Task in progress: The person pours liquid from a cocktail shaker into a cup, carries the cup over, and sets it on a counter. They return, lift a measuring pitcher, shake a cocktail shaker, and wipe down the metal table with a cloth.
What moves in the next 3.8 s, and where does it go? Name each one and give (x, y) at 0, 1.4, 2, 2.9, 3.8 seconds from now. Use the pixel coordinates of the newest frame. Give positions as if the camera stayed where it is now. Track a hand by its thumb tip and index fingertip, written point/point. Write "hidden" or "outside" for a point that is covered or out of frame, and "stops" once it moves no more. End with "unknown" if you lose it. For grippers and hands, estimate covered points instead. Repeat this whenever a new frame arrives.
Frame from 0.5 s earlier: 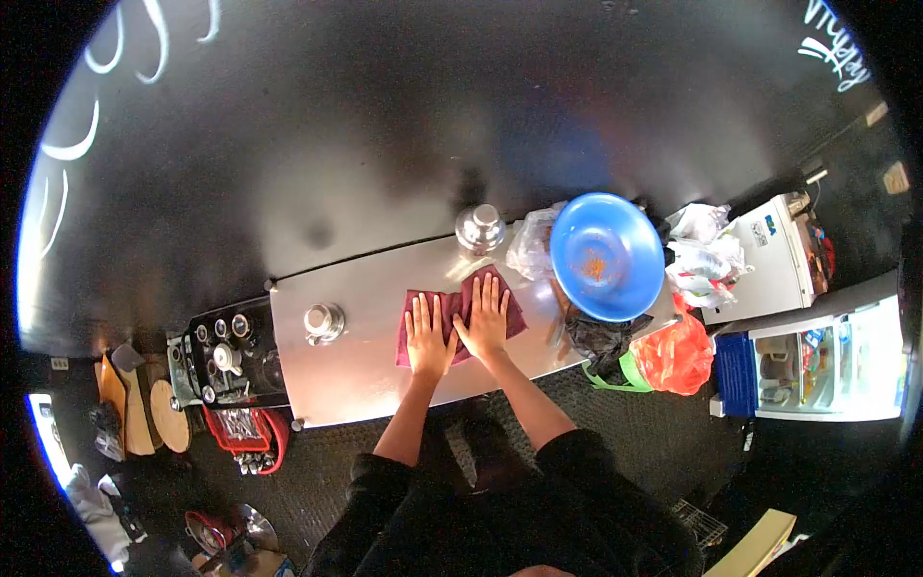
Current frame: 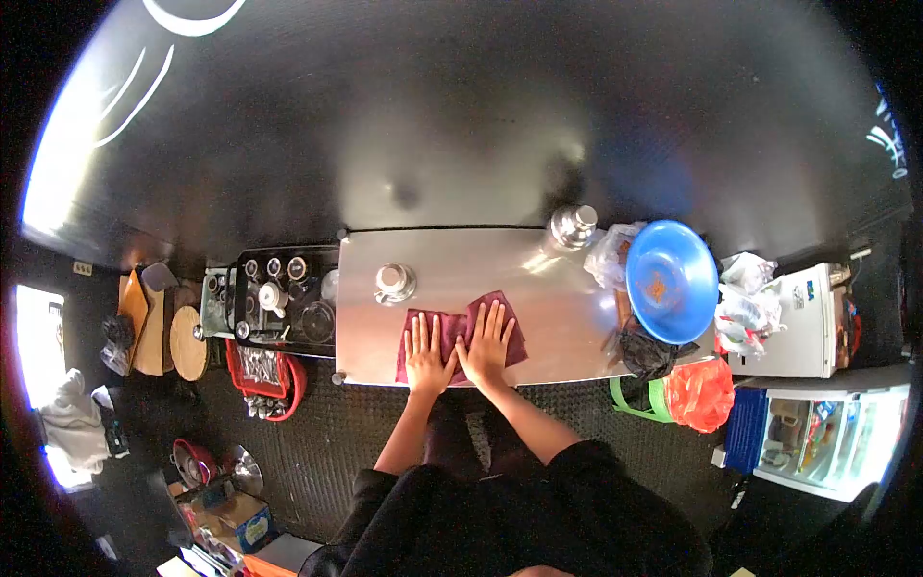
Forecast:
maroon cloth: (460, 338) (551, 314) (554, 283) (543, 271) (498, 292)
steel cocktail shaker: (573, 226) (573, 226) (573, 226) (628, 256) (615, 276)
left hand: (457, 348)/(434, 316) (544, 313)/(531, 282) (547, 274)/(526, 247) (572, 265)/(536, 238) (507, 285)/(483, 263)
right hand: (458, 337)/(486, 304) (547, 321)/(583, 297) (550, 283)/(586, 258) (603, 263)/(634, 249) (591, 289)/(633, 265)

